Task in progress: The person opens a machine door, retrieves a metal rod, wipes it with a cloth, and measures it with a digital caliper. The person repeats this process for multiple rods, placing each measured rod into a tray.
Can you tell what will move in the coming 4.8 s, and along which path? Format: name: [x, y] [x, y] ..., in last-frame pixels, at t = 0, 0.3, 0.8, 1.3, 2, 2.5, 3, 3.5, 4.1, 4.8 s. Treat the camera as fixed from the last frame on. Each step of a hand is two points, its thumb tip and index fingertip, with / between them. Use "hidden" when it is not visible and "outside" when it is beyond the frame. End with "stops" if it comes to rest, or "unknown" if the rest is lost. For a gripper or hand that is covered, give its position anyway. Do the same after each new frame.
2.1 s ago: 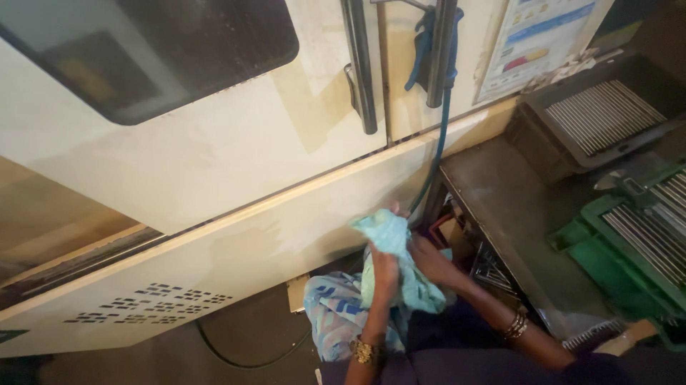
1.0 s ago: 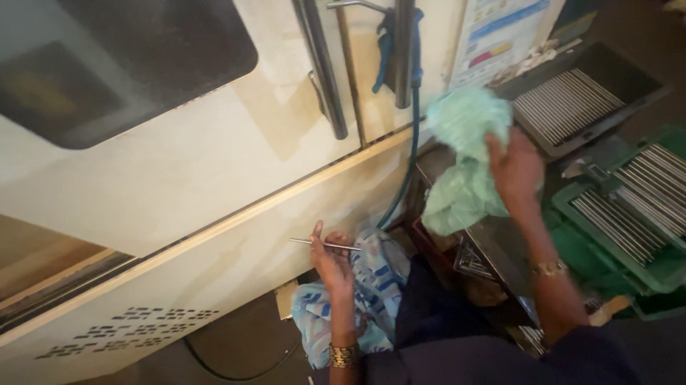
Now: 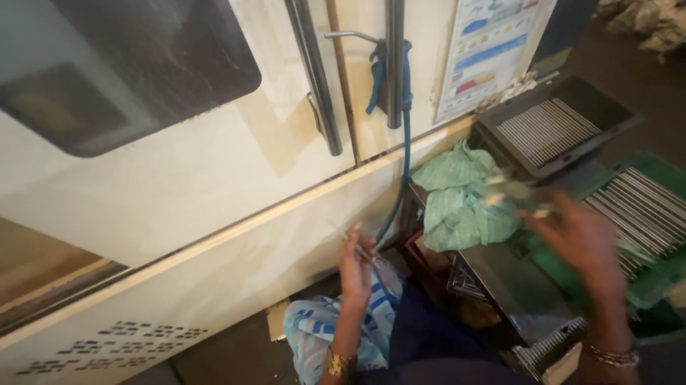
thin metal rod: [353, 243] [362, 229] [340, 210] [346, 209] [345, 211] [336, 214] [338, 215] [338, 215] [332, 208] [335, 209]
green digital caliper: [547, 212] [442, 267] [454, 253] [451, 265] [456, 264] [455, 258] [453, 256] [451, 253] [442, 247] [444, 250]
left hand: [351, 236]/[358, 225] [353, 233]/[373, 217] [330, 200]/[335, 176] [335, 200]/[341, 178] [338, 204]/[343, 179] [329, 209]/[334, 180] [330, 210]/[336, 181] [328, 210]/[337, 181] stops
right hand: [518, 221]/[537, 205] [420, 279]/[404, 239] [421, 252]/[411, 211] [432, 257]/[414, 222] [430, 266]/[412, 232] [425, 261]/[418, 222] [423, 269]/[418, 227] [419, 267]/[413, 228] [413, 261]/[405, 225] [414, 261]/[398, 229]

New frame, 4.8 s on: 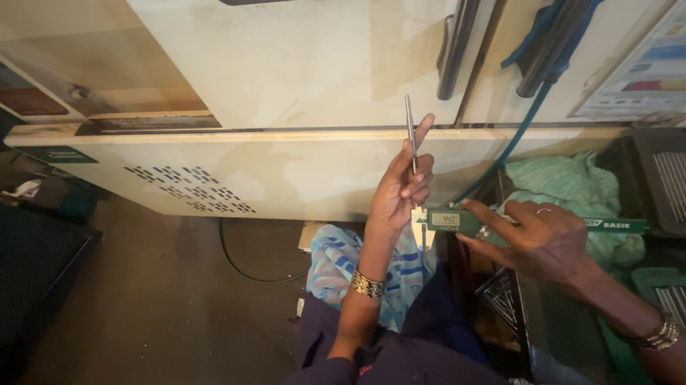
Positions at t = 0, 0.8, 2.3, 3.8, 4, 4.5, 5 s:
thin metal rod: [414, 151] [413, 154] [412, 157] [412, 159] [412, 160] [402, 156] [448, 174]
green digital caliper: [523, 222] [525, 216] [523, 217] [524, 218] [524, 219] [520, 217] [539, 215]
left hand: [406, 143]/[430, 121] [405, 141]/[430, 122] [407, 147]/[427, 127] [409, 148]/[424, 129] [407, 149]/[424, 129] [401, 152]/[415, 134] [441, 165]/[463, 158]

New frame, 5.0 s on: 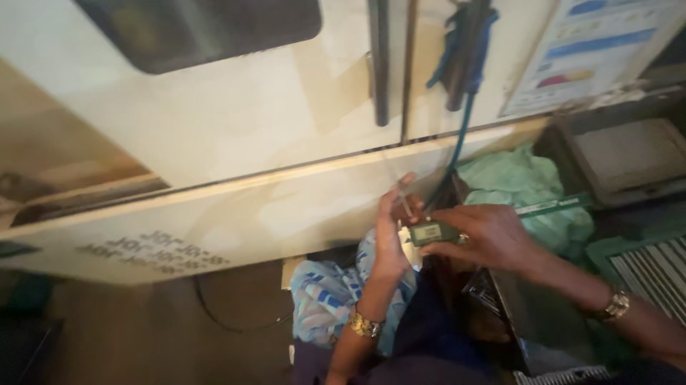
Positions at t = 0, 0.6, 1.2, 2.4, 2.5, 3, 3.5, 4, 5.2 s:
thin metal rod: [401, 195] [372, 183] [389, 176] [541, 162] [550, 163] [524, 157] [556, 128] [549, 126] [671, 127]
green digital caliper: [488, 219] [648, 165] [627, 156] stops
left hand: [391, 188]/[412, 176] [377, 184]/[386, 171] [391, 177]/[407, 167] [365, 71]/[327, 43] [368, 40]/[332, 10] [383, 21]/[391, 36] [383, 25]/[391, 35] stops
right hand: [429, 253]/[433, 214] [598, 145]/[625, 148] [583, 119]/[617, 114] [527, 169]/[525, 157] [537, 167]/[533, 155] [515, 155]/[516, 143] [548, 137]/[554, 124] [542, 136]/[546, 122] outside

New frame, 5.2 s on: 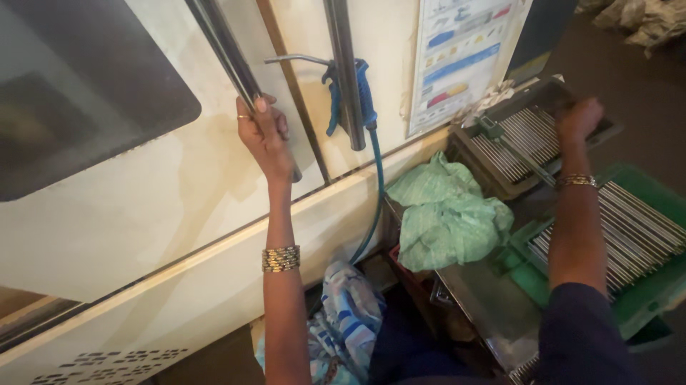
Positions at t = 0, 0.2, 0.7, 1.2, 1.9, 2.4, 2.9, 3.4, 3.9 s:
left hand: [259, 100]/[271, 105] [260, 100]/[270, 105] [262, 101]/[273, 104] [263, 100]/[275, 103] [245, 106]/[275, 101] [244, 109]/[274, 99] [247, 109]/[271, 99] stops
right hand: [564, 83]/[581, 84] [564, 99]/[575, 100] [548, 115]/[556, 118] [465, 132]/[470, 124] [448, 160]/[448, 151] [447, 162]/[449, 158] [443, 160]/[451, 159] [442, 160]/[448, 158] [438, 159]/[445, 159]

